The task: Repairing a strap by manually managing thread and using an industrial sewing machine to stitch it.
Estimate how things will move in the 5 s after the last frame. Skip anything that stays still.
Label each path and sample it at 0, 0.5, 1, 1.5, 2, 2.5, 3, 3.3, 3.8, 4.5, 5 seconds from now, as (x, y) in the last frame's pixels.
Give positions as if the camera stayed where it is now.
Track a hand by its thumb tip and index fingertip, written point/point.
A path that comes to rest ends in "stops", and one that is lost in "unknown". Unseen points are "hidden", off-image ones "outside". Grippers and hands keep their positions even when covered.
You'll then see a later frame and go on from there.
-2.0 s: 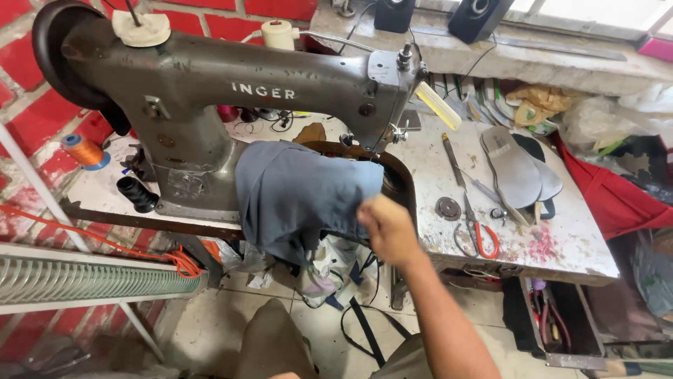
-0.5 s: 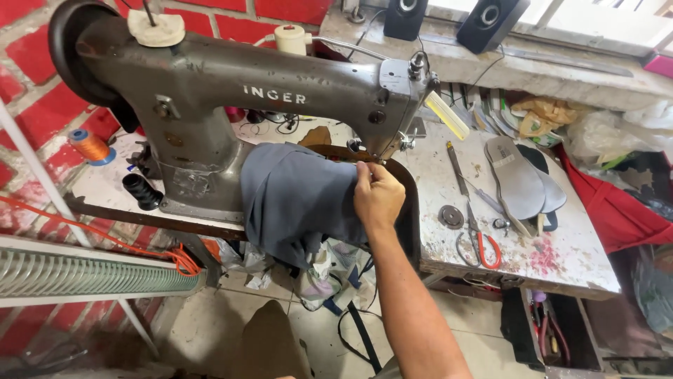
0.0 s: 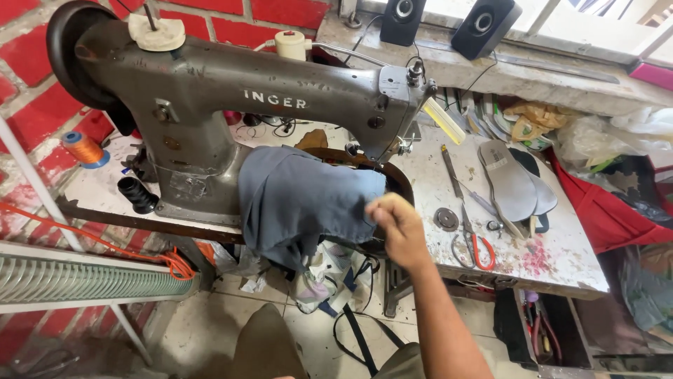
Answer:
small black bobbin: hidden hidden (335, 345) (333, 337) (340, 339) (350, 335) (356, 339) (346, 338) (361, 344) (363, 352) (364, 358)
thin black thread: (375, 191) (360, 251) (340, 326) (330, 324) (342, 331) (350, 349) (358, 330) (344, 347) (362, 339) (363, 347) (366, 344)
right hand: (374, 208)/(369, 217) (319, 349)/(326, 334) (350, 336)/(344, 338) (326, 378)/outside (351, 320)/(343, 329) (350, 375)/outside (356, 319)/(358, 328) (343, 356)/(340, 357) (360, 347)/(362, 355) (366, 360)/(366, 368) (371, 337)/(369, 337)

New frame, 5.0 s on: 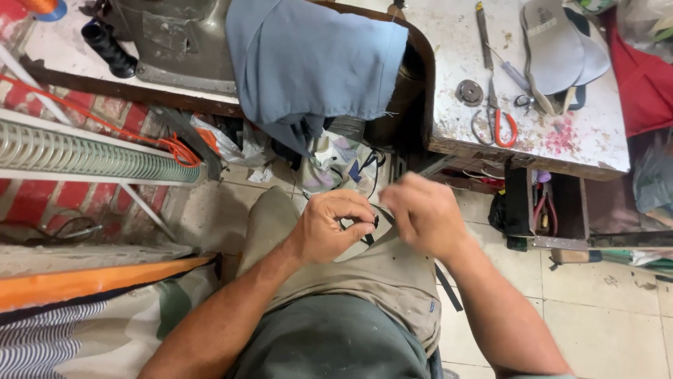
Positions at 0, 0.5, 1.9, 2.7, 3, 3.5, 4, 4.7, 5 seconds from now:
small black bobbin: (375, 221) (363, 211) (360, 207) (354, 202) (356, 206) (354, 207) (352, 207) (355, 216) (358, 216)
thin black thread: (379, 208) (358, 221) (363, 192) (360, 201) (364, 198) (349, 224) (356, 201) (363, 202) (364, 205)
left hand: (373, 226)/(374, 219) (359, 214)/(360, 210) (359, 210)/(358, 207) (354, 205)/(353, 202) (354, 208)/(355, 206) (354, 207)/(350, 206) (349, 209)/(349, 210) (354, 218)/(355, 219) (359, 219)/(357, 217)
right hand: (385, 201)/(382, 202) (358, 238)/(354, 243) (370, 172)/(366, 181) (364, 199)/(359, 208) (373, 186)/(368, 195) (349, 241)/(338, 245) (361, 208)/(357, 219) (374, 189)/(369, 199) (369, 192)/(366, 201)

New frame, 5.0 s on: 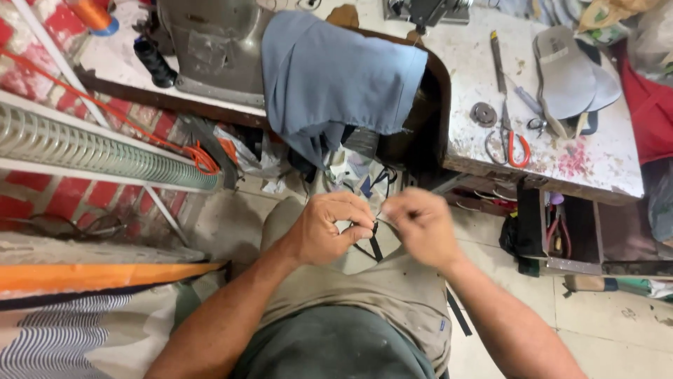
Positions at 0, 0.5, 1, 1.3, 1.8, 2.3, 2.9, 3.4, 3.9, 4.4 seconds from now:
thin black thread: (380, 217) (371, 235) (364, 232) (363, 234) (377, 223) (377, 221) (365, 241) (375, 210) (359, 240) (374, 217)
right hand: (385, 204)/(381, 213) (380, 242)/(368, 255) (367, 239)/(363, 246) (370, 245)/(364, 252) (379, 226)/(373, 237) (380, 227)/(373, 232) (368, 259)/(362, 269) (381, 192)/(373, 201) (359, 258)/(353, 263) (384, 208)/(376, 211)

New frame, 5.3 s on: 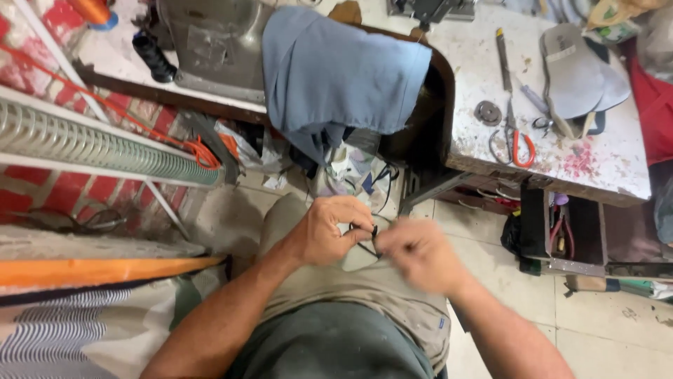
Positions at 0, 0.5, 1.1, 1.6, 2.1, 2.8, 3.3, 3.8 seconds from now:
small black bobbin: (374, 232) (372, 226) (367, 225) (360, 225) (365, 221) stops
thin black thread: (376, 239) (363, 243) (367, 212) (356, 239) (360, 232) (371, 211) stops
left hand: (374, 233)/(373, 233) (371, 231)/(369, 229) (366, 229)/(366, 230) (359, 227)/(359, 227) (362, 224)/(362, 227) stops
right hand: (383, 245)/(372, 251) (361, 264)/(353, 264) (375, 200)/(365, 203) (357, 255)/(349, 260) (365, 241)/(357, 248) (381, 204)/(374, 209) (377, 236)/(369, 248) (377, 191)/(369, 195)

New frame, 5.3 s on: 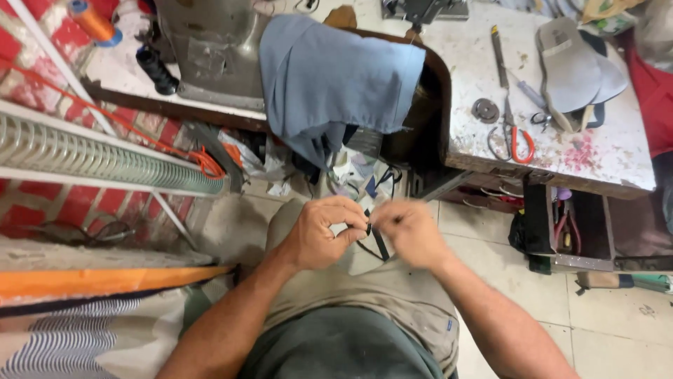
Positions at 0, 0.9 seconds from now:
thin black thread: (371, 221) (376, 242)
right hand: (379, 219)/(367, 223) (383, 250)/(371, 252)

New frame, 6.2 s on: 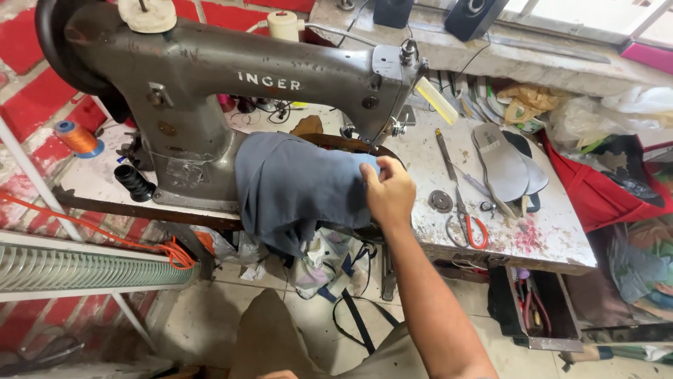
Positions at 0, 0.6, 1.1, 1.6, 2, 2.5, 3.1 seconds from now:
small black bobbin: hidden hidden hidden (320, 332) (331, 309) (331, 299) (333, 302)
thin black thread: (376, 156) (351, 248) (340, 284) (325, 333) (333, 304) (335, 304) (333, 318)
right hand: (359, 169)/(370, 170) (350, 247)/(350, 260) (325, 307)/(306, 282) (328, 340)/(330, 349) (334, 308)/(328, 310) (329, 309)/(329, 314) (336, 329)/(333, 334)

